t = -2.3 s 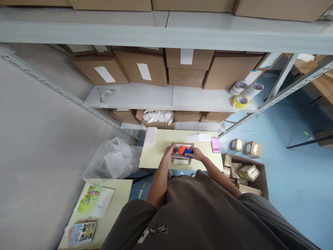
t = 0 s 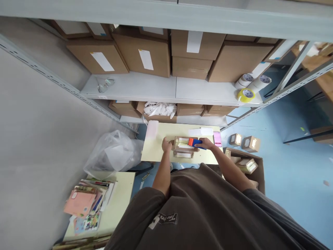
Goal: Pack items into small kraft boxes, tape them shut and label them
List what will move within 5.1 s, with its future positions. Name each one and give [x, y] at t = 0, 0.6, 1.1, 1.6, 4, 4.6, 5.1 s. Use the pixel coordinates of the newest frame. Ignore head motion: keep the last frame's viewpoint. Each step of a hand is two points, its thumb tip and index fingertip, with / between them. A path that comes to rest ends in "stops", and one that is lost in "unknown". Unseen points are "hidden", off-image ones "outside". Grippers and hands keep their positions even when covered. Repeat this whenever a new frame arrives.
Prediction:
small kraft box: [184, 147] [186, 147] [187, 146] [187, 148] [178, 136] [180, 135] [182, 139]
orange and blue tape dispenser: [196, 143] [195, 143] [212, 145] [215, 147] [209, 151] stops
left hand: [171, 141]/[169, 137] [177, 153]/[180, 136] [178, 152]/[181, 137] [179, 153]/[182, 137] [170, 138]/[168, 133] unknown
right hand: [194, 146]/[199, 145] [195, 146]/[198, 143] [211, 148]/[215, 146] [214, 150]/[217, 148] [185, 141]/[189, 136] [187, 144]/[190, 135] [194, 149]/[195, 140]

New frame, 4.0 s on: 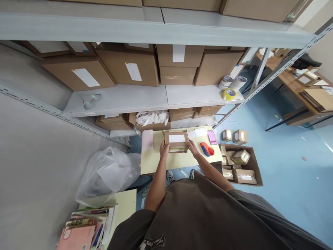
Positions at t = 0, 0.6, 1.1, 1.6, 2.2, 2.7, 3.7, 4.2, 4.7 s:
small kraft box: [176, 141] [177, 139] [180, 143] [181, 142] [183, 146] [181, 143] [185, 143] [182, 144] [182, 144]
pale pink foam pouch: [147, 140] [147, 140] [147, 140] [147, 140] [147, 140] [147, 140] [147, 140] [147, 140] [138, 142]
right hand: [184, 144]/[187, 139] [187, 147]/[187, 138] [194, 150]/[193, 142] [186, 141]/[184, 137] [184, 147]/[183, 137] [187, 147]/[184, 136] [171, 137]/[170, 131] [148, 145]/[149, 140] [142, 142]/[148, 135]

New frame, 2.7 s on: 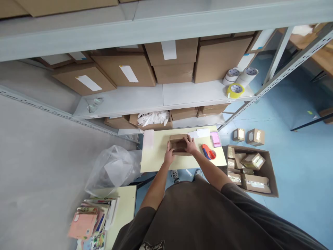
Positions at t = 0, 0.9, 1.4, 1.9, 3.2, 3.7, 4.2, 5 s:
small kraft box: [180, 144] [182, 145] [179, 147] [179, 147] [181, 147] [181, 147] [179, 144] [173, 146]
pale pink foam pouch: [148, 139] [148, 139] [148, 139] [137, 142] hidden [180, 146] stops
left hand: [176, 156]/[176, 150] [161, 146]/[163, 145] [145, 145]/[145, 143] [133, 145]/[135, 143] [174, 158]/[169, 150] [172, 155]/[168, 146] [174, 154]/[172, 147] [165, 150]/[160, 138]
right hand: [186, 149]/[183, 138] [167, 139]/[167, 132] [149, 144]/[150, 140] [140, 142]/[147, 135] unknown

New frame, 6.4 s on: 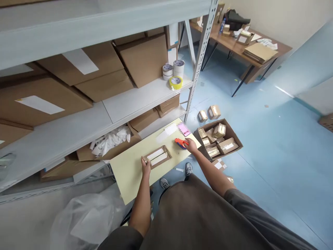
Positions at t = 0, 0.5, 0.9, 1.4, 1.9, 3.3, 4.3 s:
orange and blue tape dispenser: [181, 143] [182, 144] [173, 141] [163, 152] [160, 152] [169, 148] [165, 150]
left hand: [149, 159]/[142, 155] [152, 159]/[145, 156] [152, 157]/[145, 154] [148, 156]/[148, 154] [149, 155]/[151, 155] [148, 157]/[148, 157] unknown
right hand: [184, 143]/[183, 139] [182, 148]/[181, 146] [175, 144]/[176, 144] [162, 155]/[167, 153] [158, 156]/[164, 153] [168, 151]/[171, 148] [162, 157]/[169, 151]

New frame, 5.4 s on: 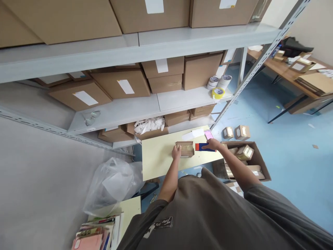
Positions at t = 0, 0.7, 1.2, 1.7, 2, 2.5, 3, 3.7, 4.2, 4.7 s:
small kraft box: [185, 149] [184, 149] [179, 148] [170, 151] [181, 150] [185, 149] [171, 151] [173, 150] stops
orange and blue tape dispenser: [203, 147] [202, 146] [198, 146] [173, 150] [184, 148] [212, 146] [179, 146] [192, 146] [196, 149] [198, 150]
left hand: [180, 146]/[179, 147] [179, 146]/[178, 146] [171, 145]/[172, 146] [162, 149]/[161, 148] [173, 148]/[172, 148] [177, 147]/[177, 148] [159, 145]/[161, 146] [168, 145]/[165, 145] [169, 145]/[165, 145] [168, 145]/[164, 142]
right hand: [201, 148]/[208, 148] [201, 148]/[207, 147] [196, 148]/[203, 147] [171, 152]/[177, 149] [182, 150]/[187, 147] [211, 147]/[217, 147] [176, 147]/[182, 145] [189, 147]/[192, 145] [195, 152]/[197, 151] [179, 145]/[178, 145]

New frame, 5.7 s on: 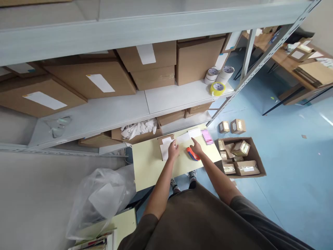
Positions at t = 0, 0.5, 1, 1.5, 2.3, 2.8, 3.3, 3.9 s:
white label sheet: [183, 138] [186, 136] [186, 137] [186, 138] [169, 144] [159, 147] [168, 152] [168, 155]
left hand: [177, 145]/[176, 139] [184, 139]/[184, 134] [184, 136]/[184, 137] [183, 137]/[182, 138] [166, 140]/[167, 141] [159, 153]/[162, 155] [166, 160]/[166, 160] [171, 158]/[169, 154]
right hand: [190, 146]/[191, 138] [194, 143]/[191, 135] [194, 136]/[191, 131] [190, 134]/[190, 135] [180, 141]/[179, 141] [169, 152]/[170, 154] [173, 154]/[174, 150] [180, 158]/[182, 156]

